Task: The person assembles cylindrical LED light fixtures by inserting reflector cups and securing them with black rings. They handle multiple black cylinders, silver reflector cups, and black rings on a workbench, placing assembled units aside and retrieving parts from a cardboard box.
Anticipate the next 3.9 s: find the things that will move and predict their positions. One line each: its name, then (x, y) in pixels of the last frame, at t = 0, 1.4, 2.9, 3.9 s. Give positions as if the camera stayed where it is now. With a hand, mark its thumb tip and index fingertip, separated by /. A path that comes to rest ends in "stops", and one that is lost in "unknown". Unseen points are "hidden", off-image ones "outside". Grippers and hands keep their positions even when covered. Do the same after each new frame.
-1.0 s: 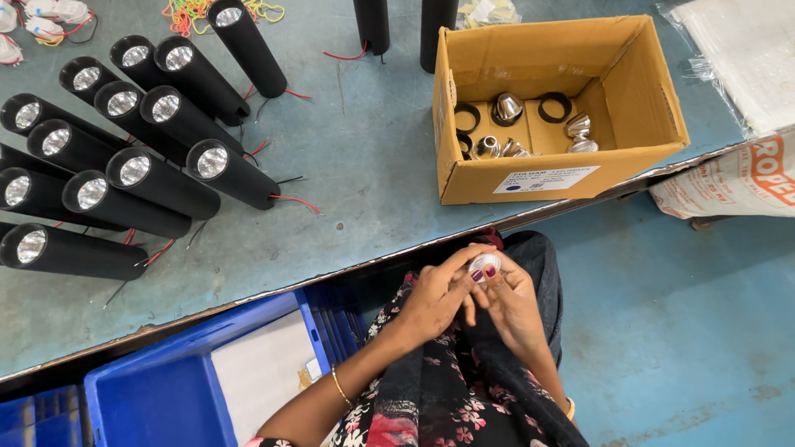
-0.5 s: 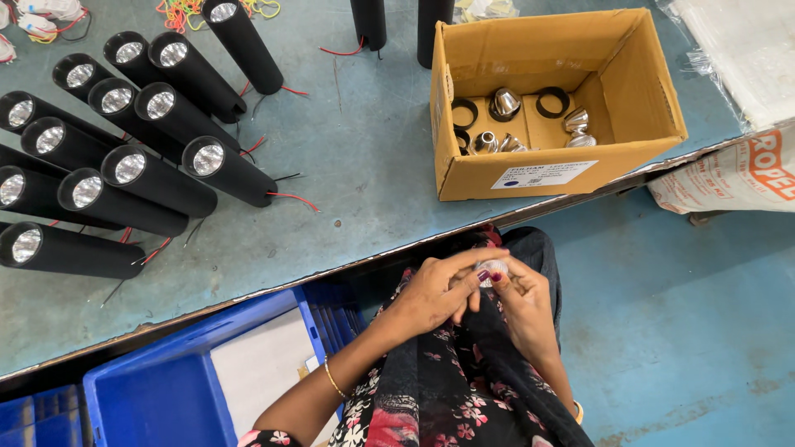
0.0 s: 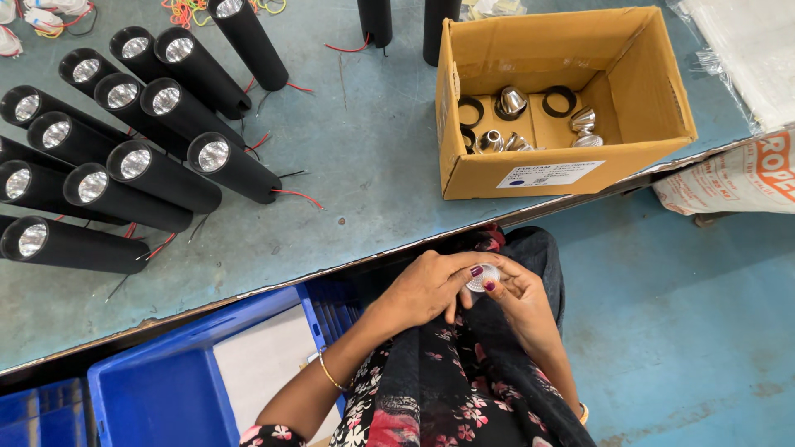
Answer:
small silver reflector cup: (483, 277) (493, 259) (479, 286) (483, 261)
left hand: (475, 270)/(497, 257) (483, 263)/(493, 241) (477, 274)/(487, 267) (475, 253)/(489, 243)
right hand: (490, 281)/(478, 259) (497, 263)/(479, 254) (489, 283)/(466, 272) (502, 265)/(480, 248)

